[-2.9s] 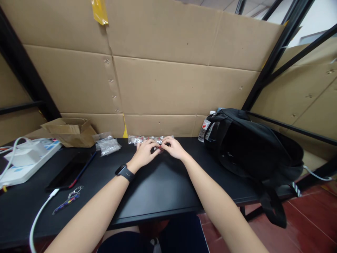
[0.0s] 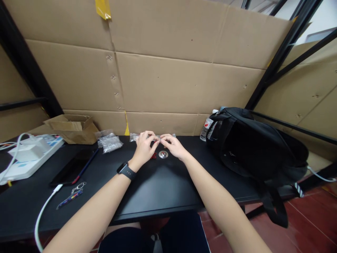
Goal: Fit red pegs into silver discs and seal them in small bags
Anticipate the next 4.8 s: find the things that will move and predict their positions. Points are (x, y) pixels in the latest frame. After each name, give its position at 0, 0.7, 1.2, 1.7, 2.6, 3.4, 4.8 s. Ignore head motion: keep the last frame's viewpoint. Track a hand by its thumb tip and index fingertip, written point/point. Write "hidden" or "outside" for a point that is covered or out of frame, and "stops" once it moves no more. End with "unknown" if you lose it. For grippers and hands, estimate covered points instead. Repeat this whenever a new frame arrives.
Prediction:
silver disc with red peg: hidden (159, 145) (164, 151) (165, 150) (168, 149) (167, 142) (174, 138)
small clear plastic bag: hidden hidden hidden (108, 139) (163, 151) (160, 143) (160, 146)
left hand: (158, 141)/(159, 140) (159, 150)/(160, 142) (128, 145)/(126, 138) (114, 135)/(110, 139) (164, 155)/(167, 155) (158, 142)/(159, 143) (155, 150)/(156, 146)
right hand: (161, 141)/(160, 144) (163, 142)/(162, 144) (166, 146)/(167, 147) (173, 144)/(173, 142) (168, 151)/(166, 150) (163, 142)/(164, 144) (168, 142)/(169, 136)

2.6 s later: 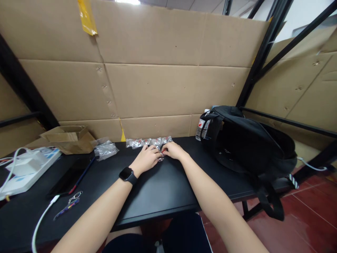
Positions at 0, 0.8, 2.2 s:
silver disc with red peg: (164, 151) (162, 144) (168, 140)
small clear plastic bag: (158, 154) (155, 146) (155, 149)
left hand: (159, 158)/(162, 157) (153, 146)/(153, 146) (151, 154)/(152, 149)
right hand: (164, 153)/(162, 153) (158, 145)/(159, 147) (162, 145)/(164, 138)

